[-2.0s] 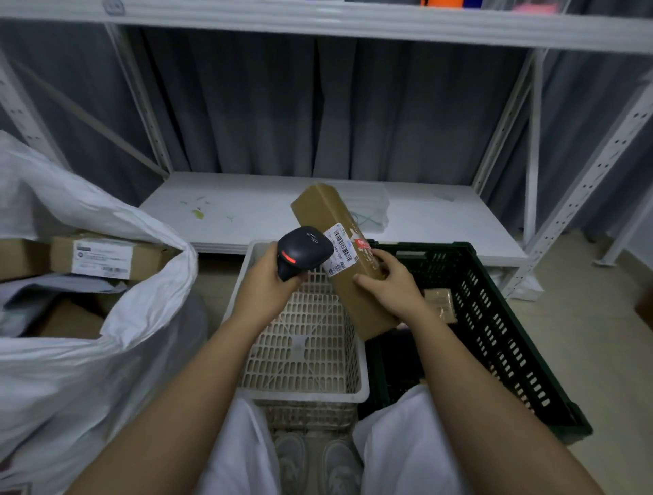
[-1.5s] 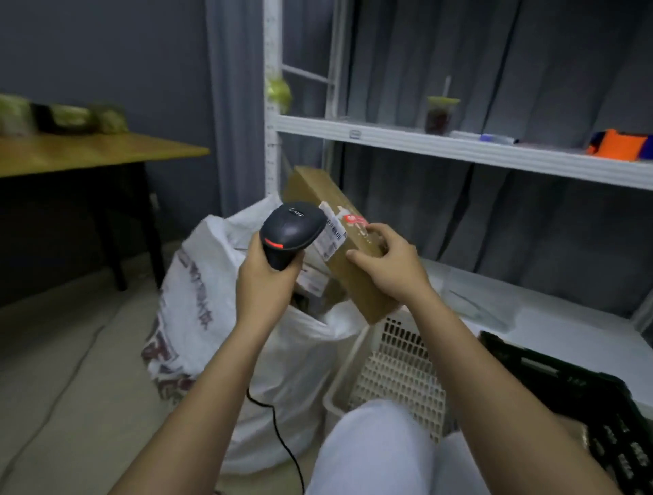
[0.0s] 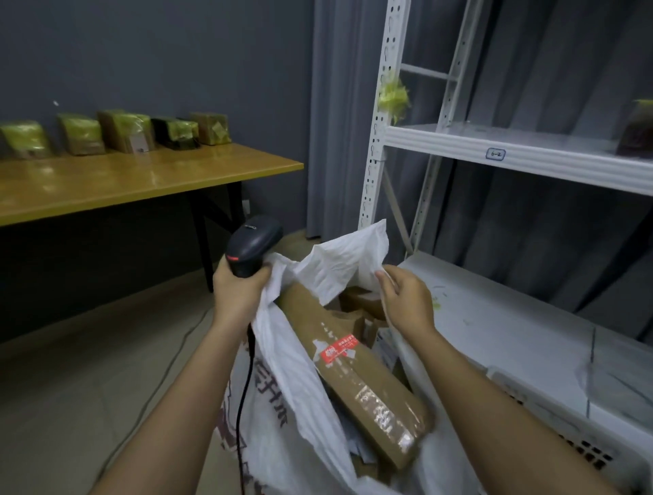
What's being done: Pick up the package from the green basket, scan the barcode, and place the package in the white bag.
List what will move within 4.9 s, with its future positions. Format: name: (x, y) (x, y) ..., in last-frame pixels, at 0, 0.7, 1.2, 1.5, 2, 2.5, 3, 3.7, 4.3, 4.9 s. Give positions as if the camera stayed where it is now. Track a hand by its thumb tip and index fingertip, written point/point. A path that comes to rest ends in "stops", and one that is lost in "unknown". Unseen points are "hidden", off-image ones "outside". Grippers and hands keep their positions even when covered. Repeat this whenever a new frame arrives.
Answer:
black handheld barcode scanner: (252, 243) (215, 206) (267, 346) (284, 343) (633, 447) outside outside outside outside outside
large white woven bag: (332, 393) (329, 379) (320, 433) (323, 429) (449, 447) stops
left hand: (270, 266)/(253, 249) (236, 226)/(210, 205) (297, 381)/(263, 348) (319, 393)/(279, 345) outside/(608, 437) outside outside outside outside outside
right hand: (382, 272)/(380, 279) (412, 292)/(429, 264) (442, 401)/(441, 400) (496, 333)/(495, 346) outside outside outside outside outside outside

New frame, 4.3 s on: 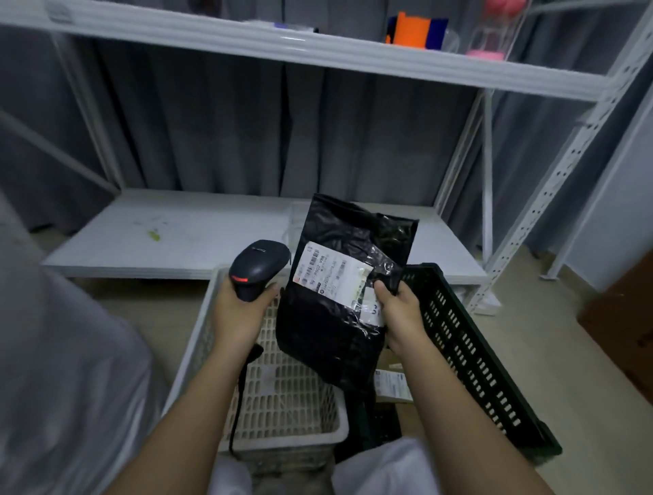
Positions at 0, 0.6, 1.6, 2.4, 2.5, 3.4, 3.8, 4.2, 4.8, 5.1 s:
black handheld barcode scanner: (258, 265) (265, 268) (265, 289) (286, 303) (286, 302) outside hidden hidden (261, 253) (334, 279)
black plastic mailer with white label: (342, 291) (276, 314) (321, 340) (327, 327) (327, 326) (83, 181) hidden hidden hidden hidden
left hand: (279, 284)/(257, 267) (274, 296)/(258, 266) (271, 315)/(261, 289) (292, 327)/(280, 294) (291, 327)/(279, 293) outside unknown
right hand: (375, 283)/(372, 278) (338, 286)/(360, 247) (336, 300)/(331, 297) (349, 295)/(346, 291) (350, 295)/(346, 291) (88, 114)/(72, 113) unknown

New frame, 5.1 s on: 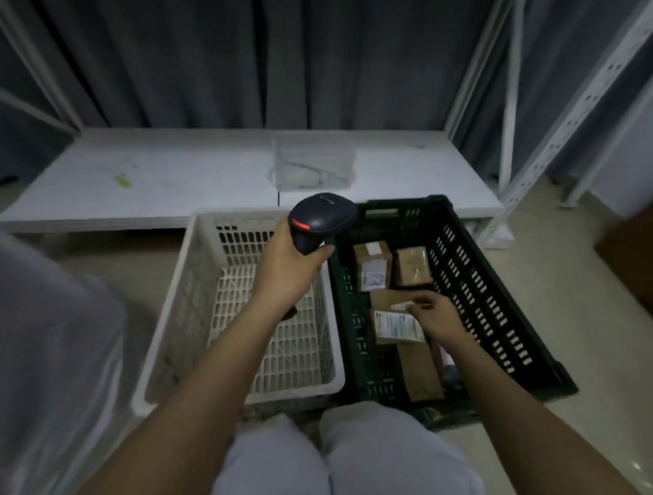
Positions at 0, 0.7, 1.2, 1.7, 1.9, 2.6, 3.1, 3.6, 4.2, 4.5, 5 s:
black handheld barcode scanner: (321, 218) (332, 246) (306, 205) (205, 219) (168, 208) (133, 193) (141, 194) (214, 208) (246, 234) (245, 234) (152, 186)
cardboard box with yellowish label: (397, 326) (402, 330) (368, 228) (285, 240) (259, 236) (242, 211) (244, 214) (296, 191) (296, 200) (295, 199) (253, 156)
left hand: (330, 248)/(313, 218) (335, 263)/(326, 247) (315, 228)/(299, 208) (237, 249)/(201, 219) (206, 237)/(166, 206) (187, 211)/(149, 201) (191, 213)/(150, 197) (240, 236)/(211, 213) (264, 260)/(237, 223) (264, 263)/(238, 226) (192, 218)/(145, 188)
right hand: (407, 308)/(407, 302) (381, 340)/(373, 300) (359, 206)/(411, 190) (313, 208)/(307, 243) (302, 217)/(289, 239) (294, 216)/(302, 195) (275, 248)/(293, 207) (299, 225)/(322, 221) (297, 232)/(324, 228) (295, 234)/(326, 226) (253, 202)/(291, 192)

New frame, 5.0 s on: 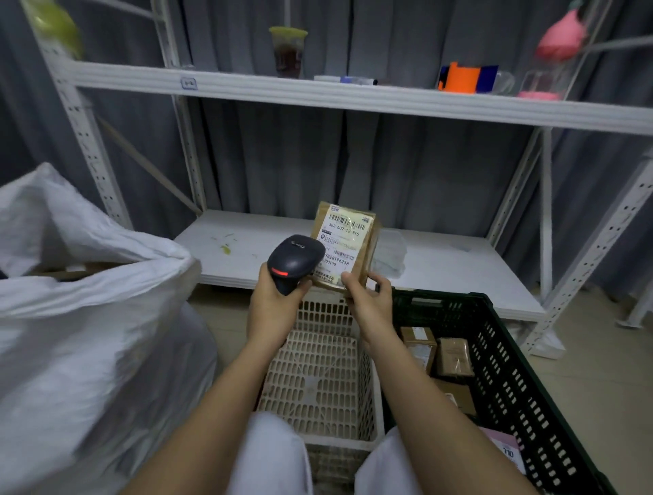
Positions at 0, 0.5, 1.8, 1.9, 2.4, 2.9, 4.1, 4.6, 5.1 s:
black handheld barcode scanner: (295, 259) outside (388, 298) (394, 303) (382, 298) (376, 297) (292, 264) (325, 284) (327, 286)
cardboard box with yellowish label: (344, 247) (97, 105) hidden hidden hidden hidden (141, 255) stops
small taped cardboard box with white label: (418, 348) (418, 348) (418, 348) (418, 348) (411, 331) (412, 323) (341, 275) (365, 285) (366, 284)
left hand: (311, 279)/(291, 260) outside (398, 320)/(383, 297) (401, 322)/(389, 299) (386, 310)/(379, 297) (380, 311)/(373, 297) (310, 282)/(293, 266) (334, 304)/(320, 280) (339, 306)/(320, 280)
right hand: (341, 275)/(364, 271) outside/(96, 106) (460, 399)/(461, 394) (452, 403)/(453, 399) (409, 348)/(415, 328) (419, 335)/(438, 328) (355, 300)/(368, 298) (368, 306)/(384, 303) (367, 308)/(385, 304)

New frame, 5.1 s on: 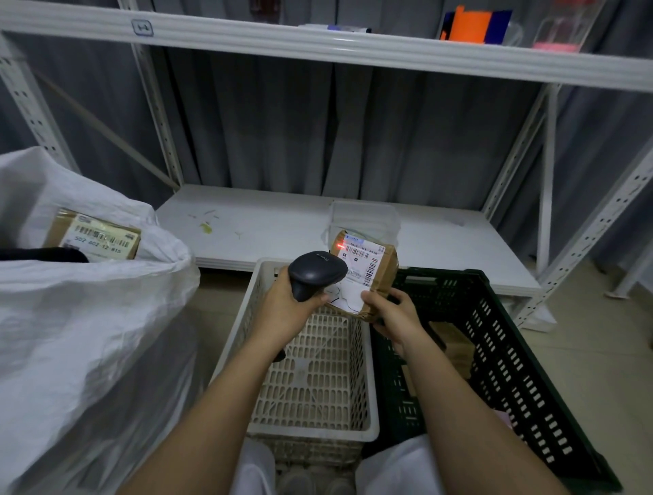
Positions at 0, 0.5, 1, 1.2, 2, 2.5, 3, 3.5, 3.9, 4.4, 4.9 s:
black handheld barcode scanner: (316, 272) (276, 238) outside outside outside outside outside outside hidden outside (381, 261)
small taped cardboard box with white label: (361, 274) (325, 244) hidden hidden hidden hidden hidden hidden hidden hidden hidden
large white woven bag: (87, 332) (87, 332) (87, 332) (90, 342) (105, 361) (108, 368) (95, 363) (99, 365) (66, 361) (78, 322) (78, 322)
left hand: (330, 295)/(308, 266) (297, 263)/(269, 237) outside outside outside outside outside outside unknown
right hand: (362, 295)/(380, 289) (329, 265)/(355, 250) outside/(50, 91) outside outside (125, 297)/(191, 261) outside (1, 278)/(79, 181) outside (88, 233)/(164, 166) (455, 348)/(460, 333)

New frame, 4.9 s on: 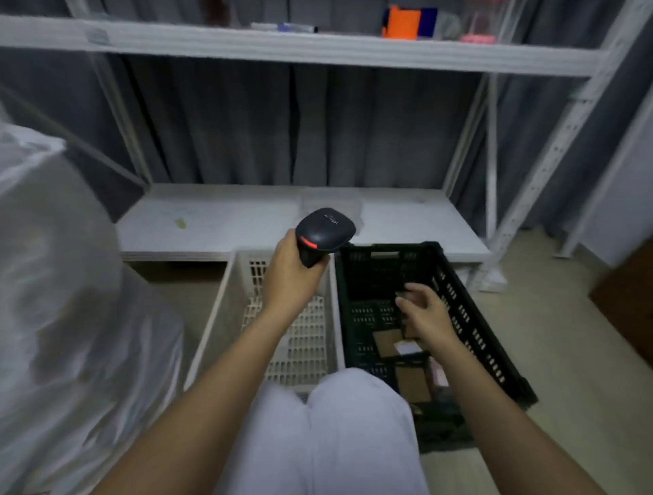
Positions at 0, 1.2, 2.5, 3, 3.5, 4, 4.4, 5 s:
black handheld barcode scanner: (324, 232) (349, 257) (240, 239) (247, 238) (245, 235) (242, 238) (234, 234) (243, 237)
cardboard box with label marked 1-2: hidden (391, 275) (287, 242) (295, 243) (294, 243) (294, 245) (299, 257) (301, 236)
left hand: (329, 255)/(317, 234) (354, 271)/(344, 256) (266, 253)/(241, 239) (271, 251)/(251, 238) (267, 249)/(241, 234) (264, 254)/(241, 239) (258, 248)/(238, 238) (266, 253)/(243, 238)
right hand: (397, 300)/(402, 289) (392, 284)/(424, 279) (297, 253)/(311, 238) (322, 237)/(308, 242) (300, 258)/(323, 233) (317, 246)/(331, 235) (320, 255)/(334, 231) (303, 265)/(339, 225)

